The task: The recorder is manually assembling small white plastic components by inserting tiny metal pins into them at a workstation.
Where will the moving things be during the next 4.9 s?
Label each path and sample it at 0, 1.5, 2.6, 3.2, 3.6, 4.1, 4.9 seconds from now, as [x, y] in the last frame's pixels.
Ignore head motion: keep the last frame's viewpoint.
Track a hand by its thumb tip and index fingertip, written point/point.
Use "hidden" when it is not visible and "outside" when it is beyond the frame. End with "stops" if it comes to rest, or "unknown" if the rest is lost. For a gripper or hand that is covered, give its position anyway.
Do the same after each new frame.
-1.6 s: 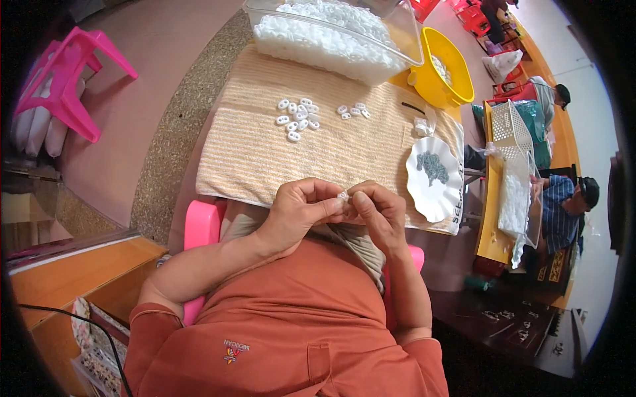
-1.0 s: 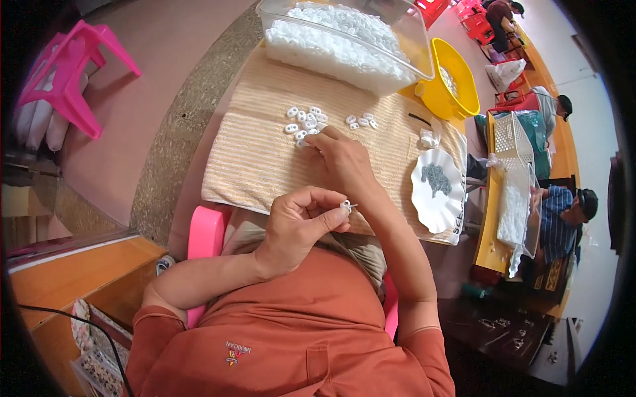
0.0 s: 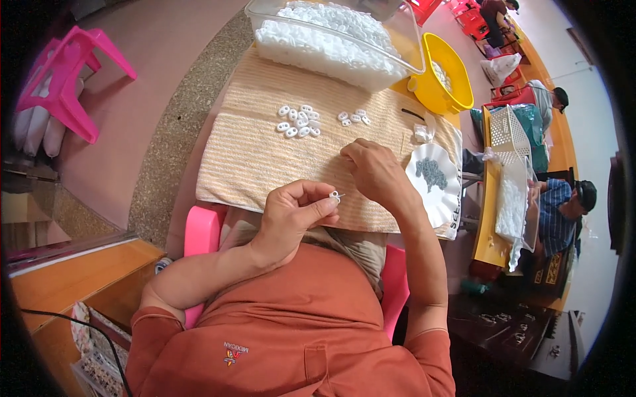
white oval two-hole cord-lock shell: hidden [344, 191] [339, 192] [339, 194] [339, 193] [339, 198] [343, 204]
right hand: [357, 164]/[350, 159] [346, 201]/[341, 184] [344, 203]/[335, 186] [342, 206]/[334, 188] [343, 205]/[335, 186] [342, 210]/[335, 191] [343, 218]/[338, 195]

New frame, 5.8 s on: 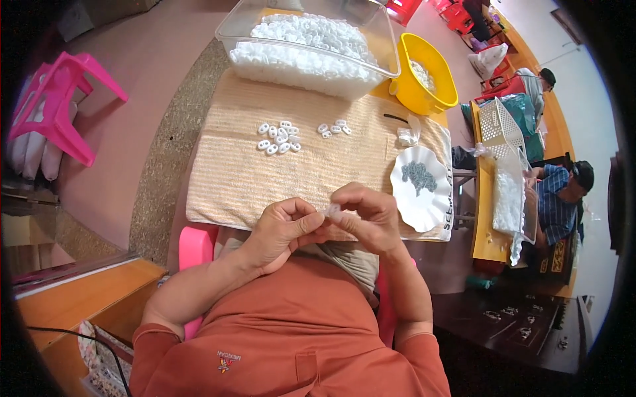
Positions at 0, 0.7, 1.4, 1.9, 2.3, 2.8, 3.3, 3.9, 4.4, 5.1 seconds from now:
small white plastic cord-lock plunger: [327, 134] [327, 134] [327, 135] [327, 135] [324, 162] [318, 206] [315, 214] [320, 216] stops
right hand: [337, 213]/[335, 200] [433, 99]/[437, 91] [331, 140]/[333, 131] [333, 139]/[334, 134] [333, 138]/[334, 133] [325, 210]/[324, 213] [318, 222]/[320, 209] [419, 197]/[424, 191] [420, 192]/[422, 190] [422, 201]/[422, 193]

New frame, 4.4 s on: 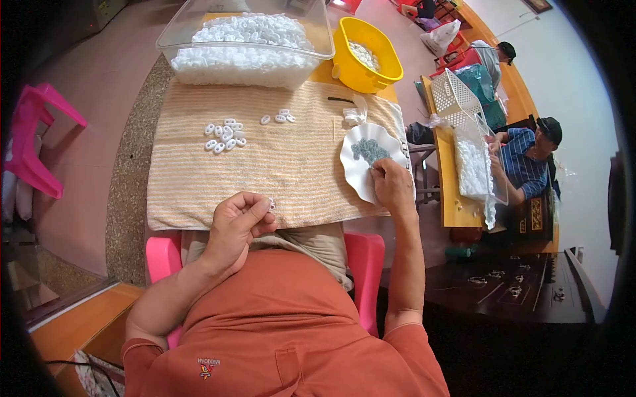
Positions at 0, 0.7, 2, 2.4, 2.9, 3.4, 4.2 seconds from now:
left hand: [264, 201]/[267, 203] [264, 202]/[266, 203] [273, 212]/[274, 206] stops
right hand: [376, 169]/[378, 167] [379, 178]/[379, 169] [288, 214]/[285, 212] [289, 213]/[286, 208] [291, 212]/[288, 208] [290, 212]/[286, 210] [286, 210]/[282, 212]

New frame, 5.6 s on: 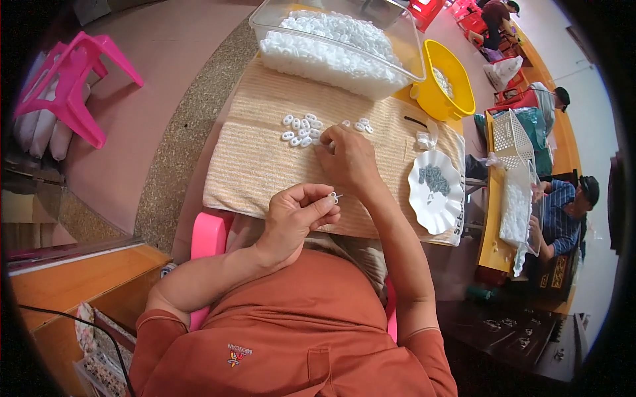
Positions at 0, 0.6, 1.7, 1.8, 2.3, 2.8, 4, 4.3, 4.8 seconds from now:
white oval two-hole cord-lock shell: [317, 141] hidden [348, 195] [347, 195] [347, 196] [344, 199] [345, 202] stops
left hand: [327, 200]/[330, 192] [329, 201]/[331, 193] [327, 203]/[330, 196] [326, 203]/[330, 196] [328, 205]/[331, 198] [329, 206]/[332, 198] [332, 209]/[335, 204] [332, 210]/[334, 203] [336, 213]/[327, 210]
right hand: [323, 147]/[328, 142] [356, 168]/[349, 161] [350, 208]/[344, 189] [350, 209]/[343, 190] [349, 212]/[342, 192] [347, 213]/[339, 194] [348, 214]/[337, 199] [348, 214]/[339, 199] [348, 223]/[339, 203]

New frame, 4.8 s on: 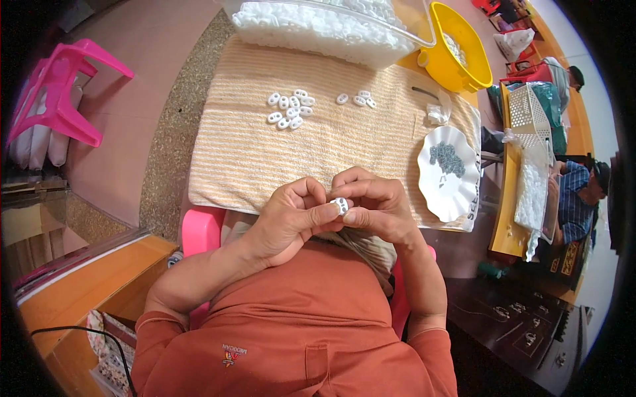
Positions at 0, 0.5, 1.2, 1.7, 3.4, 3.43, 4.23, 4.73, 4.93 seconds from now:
small white plastic cord-lock plunger: [371, 103] [371, 103] [371, 103] [371, 103] [337, 202] [338, 203] stops
left hand: [332, 207]/[322, 203] [334, 215]/[320, 212] [335, 208]/[334, 205] [335, 206]/[335, 204] [330, 202]/[334, 204] [331, 203]/[334, 205] [332, 206]/[333, 203] [333, 204]/[338, 196] [332, 205]/[338, 196]
right hand: [346, 218]/[335, 195] [342, 229]/[331, 206] [524, 90]/[530, 83] [389, 114]/[390, 106] [417, 189]/[420, 180] [431, 183]/[435, 175] [449, 181]/[449, 173] [394, 198]/[393, 192] [363, 208]/[361, 201]

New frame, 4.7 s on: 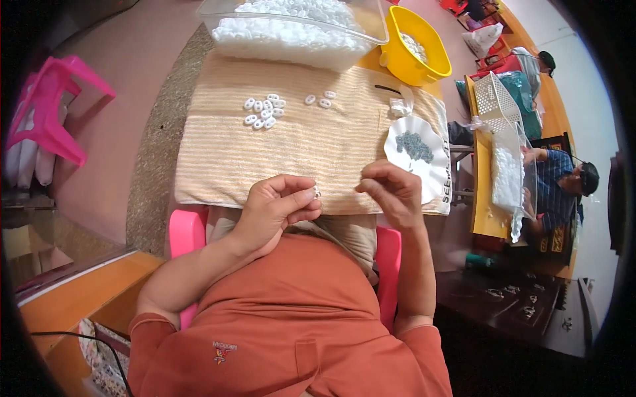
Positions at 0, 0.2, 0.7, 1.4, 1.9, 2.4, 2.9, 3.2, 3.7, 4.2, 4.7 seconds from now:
small white plastic cord-lock plunger: [316, 194] [316, 192] [318, 193] [318, 195] [316, 195] [318, 192] [312, 187] [311, 186] [312, 186] [307, 184] [306, 182]
tiny metal spring pin: hidden [327, 190] hidden hidden hidden hidden hidden [315, 183] [317, 184] [313, 181] [310, 178]
white oval two-hole cord-lock shell: [325, 103] [325, 103] [325, 103] [325, 103] [325, 103] [325, 103] [325, 103] [323, 104] [325, 131] [326, 164] [316, 171]
left hand: [307, 192]/[311, 185] [307, 193]/[312, 185] [310, 196]/[314, 187] [311, 198]/[315, 190] [311, 199]/[313, 191] [314, 197]/[316, 190] [306, 190]/[308, 183] [306, 190]/[307, 182] [306, 189]/[308, 183] [302, 186]/[304, 178] [298, 184]/[301, 176]
right hand: [365, 183]/[363, 178] [336, 194]/[334, 189] [327, 198]/[324, 195] [327, 198]/[324, 198] [325, 197]/[322, 199] [325, 191]/[321, 195] [343, 137]/[342, 133] [331, 105]/[332, 99] [331, 130]/[332, 121] [331, 170]/[327, 157] [321, 183]/[313, 163]

